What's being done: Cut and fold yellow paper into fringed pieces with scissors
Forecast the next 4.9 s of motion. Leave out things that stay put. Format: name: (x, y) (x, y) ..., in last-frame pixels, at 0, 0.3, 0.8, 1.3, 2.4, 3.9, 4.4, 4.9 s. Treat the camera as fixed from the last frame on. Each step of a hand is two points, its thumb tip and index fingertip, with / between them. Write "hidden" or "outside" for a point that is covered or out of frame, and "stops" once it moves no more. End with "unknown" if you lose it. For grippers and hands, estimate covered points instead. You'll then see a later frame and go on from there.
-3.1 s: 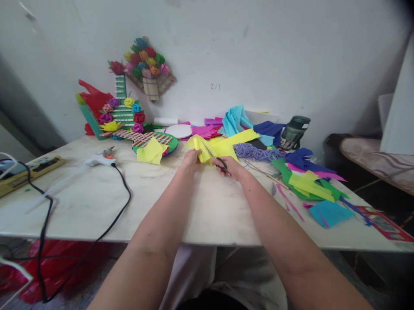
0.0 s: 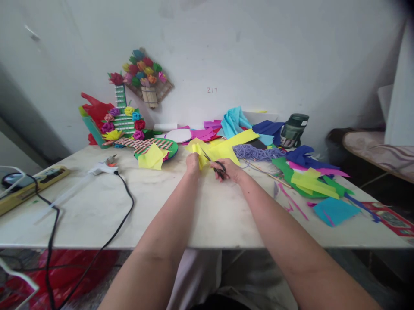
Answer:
right hand: (211, 163)/(213, 169) (209, 163)/(212, 169) (208, 162)/(209, 168) (207, 162)/(208, 168) (205, 164)/(214, 159) (205, 162)/(210, 167) stops

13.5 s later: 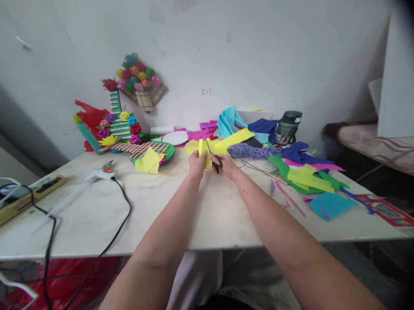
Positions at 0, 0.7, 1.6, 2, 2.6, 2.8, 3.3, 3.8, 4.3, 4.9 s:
folded yellow paper piece: (204, 152) (204, 151) (205, 152) (202, 153) (200, 156) (199, 157) (198, 158) (197, 158) (196, 156) (195, 155)
left hand: (208, 151)/(205, 154) (207, 150)/(204, 153) (208, 151)/(206, 154) (206, 152)/(203, 152) (202, 156)/(200, 156) (200, 153)/(201, 155) (201, 149)/(200, 155) (199, 148)/(199, 152) (197, 146)/(197, 149) (197, 145)/(197, 147)

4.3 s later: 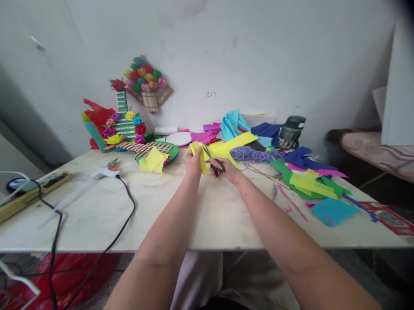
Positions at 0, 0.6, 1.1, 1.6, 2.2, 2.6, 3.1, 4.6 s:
right hand: (211, 161)/(208, 167) (208, 163)/(211, 167) (209, 160)/(209, 165) (212, 162)/(209, 166) (214, 160)/(211, 167) (204, 166)/(207, 166) (205, 165)/(208, 163) (205, 162)/(205, 161)

